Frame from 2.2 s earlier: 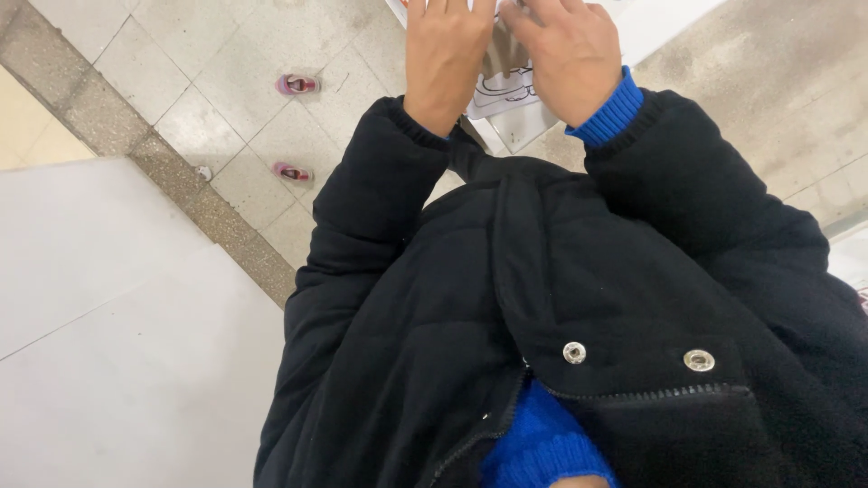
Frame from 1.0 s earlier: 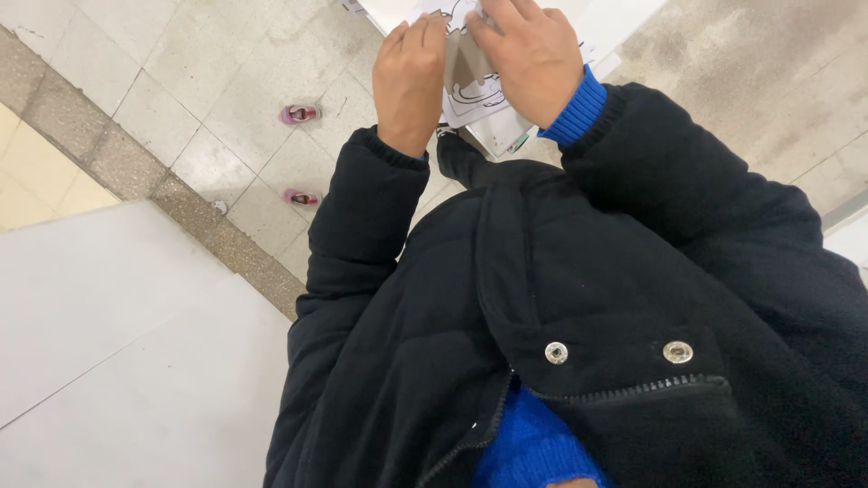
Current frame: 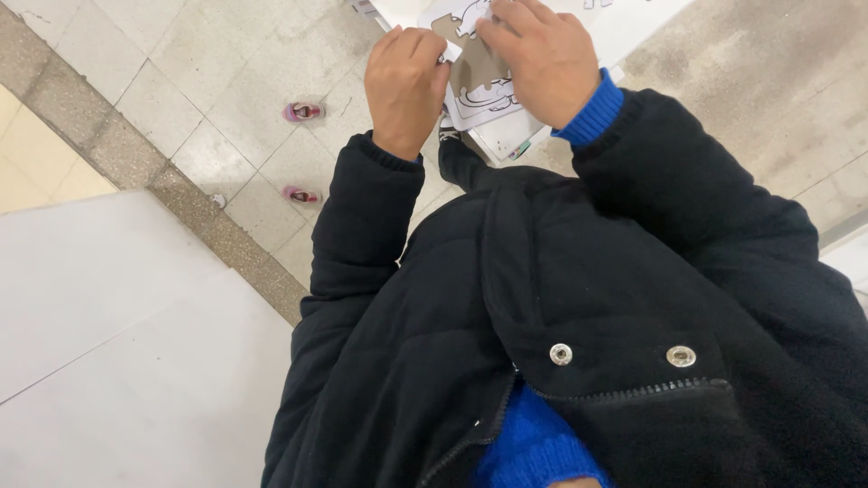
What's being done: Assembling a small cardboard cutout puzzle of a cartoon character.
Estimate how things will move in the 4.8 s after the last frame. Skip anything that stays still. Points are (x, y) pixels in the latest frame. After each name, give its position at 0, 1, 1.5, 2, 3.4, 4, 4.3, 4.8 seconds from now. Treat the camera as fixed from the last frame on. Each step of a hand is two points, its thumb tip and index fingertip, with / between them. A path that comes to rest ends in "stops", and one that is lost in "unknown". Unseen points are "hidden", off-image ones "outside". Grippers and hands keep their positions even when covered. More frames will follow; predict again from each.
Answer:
white puzzle piece with black lines: (450, 52) (534, 44) hidden hidden (537, 46) (529, 46) (522, 48) (513, 43)
left hand: (439, 58)/(440, 50) (429, 85)/(444, 64) (415, 91)/(414, 80) (435, 92)/(432, 84) (490, 96)/(485, 55) stops
right hand: (517, 49)/(490, 21) (550, 53)/(549, 57) unknown

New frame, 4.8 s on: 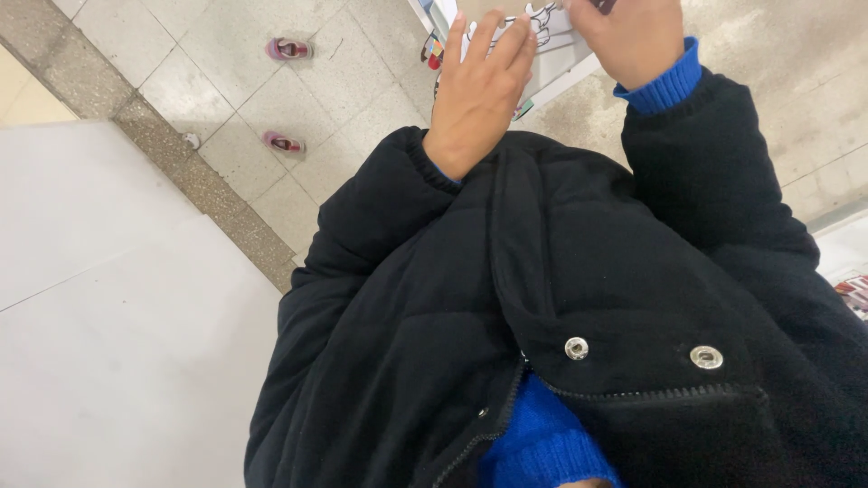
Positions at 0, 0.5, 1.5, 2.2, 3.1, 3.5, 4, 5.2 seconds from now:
white puzzle piece with black lines: (559, 12) (556, 9) (556, 11) (554, 11) (541, 23) (503, 46) outside outside
left hand: (525, 70)/(530, 29) (519, 67)/(528, 30) (513, 71)/(530, 32) (515, 71)/(529, 32) (518, 58)/(508, 22) (488, 50)/(490, 39) outside outside
right hand: (580, 6)/(578, 6) (578, 8)/(580, 6) (580, 6)/(580, 3) (585, 11)/(585, 11) (573, 20)/(571, 8) (513, 59)/(506, 31) (516, 25)/outside (518, 18)/outside

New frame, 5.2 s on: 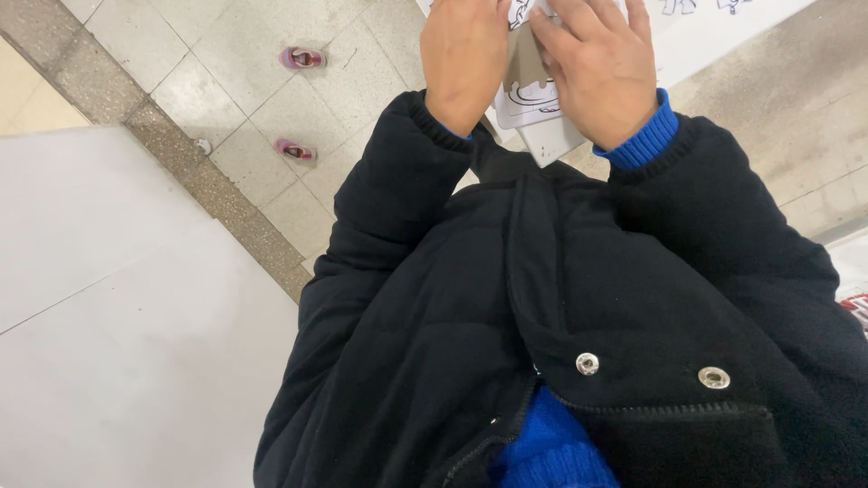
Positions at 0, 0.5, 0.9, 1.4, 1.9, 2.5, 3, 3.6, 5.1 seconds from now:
white puzzle piece with black lines: (517, 12) (514, 10) (545, 24) (588, 50) (611, 53) (606, 44) (609, 47) (596, 37) hidden
left hand: (507, 1)/outside outside (535, 14)/(535, 3) (573, 53)/(573, 46) (559, 97)/(563, 82) (557, 96)/(558, 85) (556, 100)/(560, 84) (557, 98)/(559, 83) (547, 109)/(556, 91)
right hand: (558, 48)/(540, 19) (579, 49)/(547, 19) unknown

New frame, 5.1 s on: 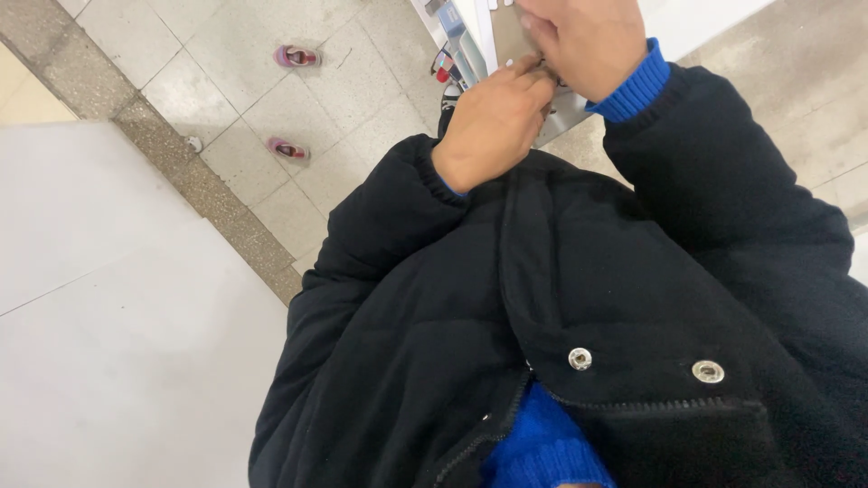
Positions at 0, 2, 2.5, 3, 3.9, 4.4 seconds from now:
right hand: (530, 16)/(527, 8) (626, 34)/(625, 24) (589, 44)/(585, 28) (587, 57)/(581, 52) (561, 120)/(577, 69) (564, 125)/(572, 76)

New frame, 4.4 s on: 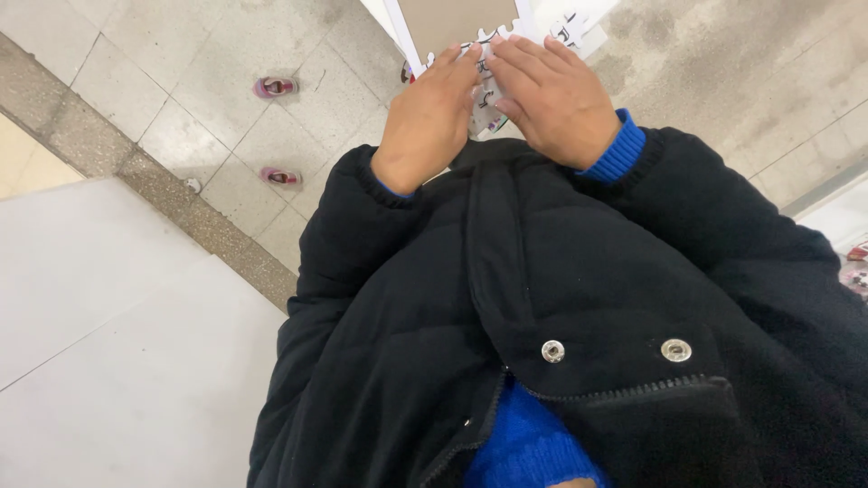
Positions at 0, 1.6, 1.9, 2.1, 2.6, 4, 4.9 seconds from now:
small white puzzle piece: hidden hidden hidden hidden hidden (411, 25) (428, 8)
left hand: (469, 91)/(478, 59) (449, 67)/(446, 60) (453, 42)/(456, 26) (457, 38)/(460, 18) (460, 31)/(455, 31) (399, 27)/(396, 24) (422, 2)/(414, 3)
right hand: (500, 104)/(494, 54) (502, 42)/(500, 16) outside (522, 1)/outside (510, 11)/outside (482, 47)/(459, 23) (485, 51)/(460, 22)

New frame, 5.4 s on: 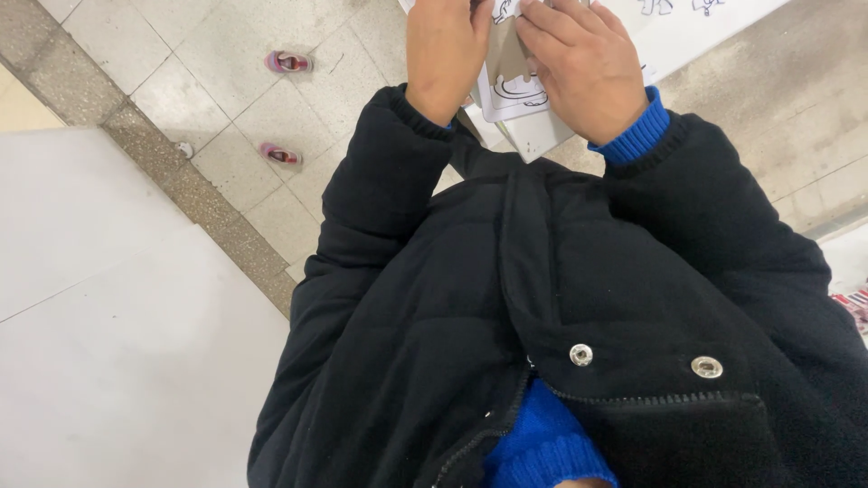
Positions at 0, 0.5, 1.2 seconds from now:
small white puzzle piece: (498, 8) (497, 11) (569, 56)
left hand: outside outside (566, 53)/(564, 46)
right hand: (541, 58)/(528, 24) (545, 55)/(532, 26) (579, 57)/(578, 30)

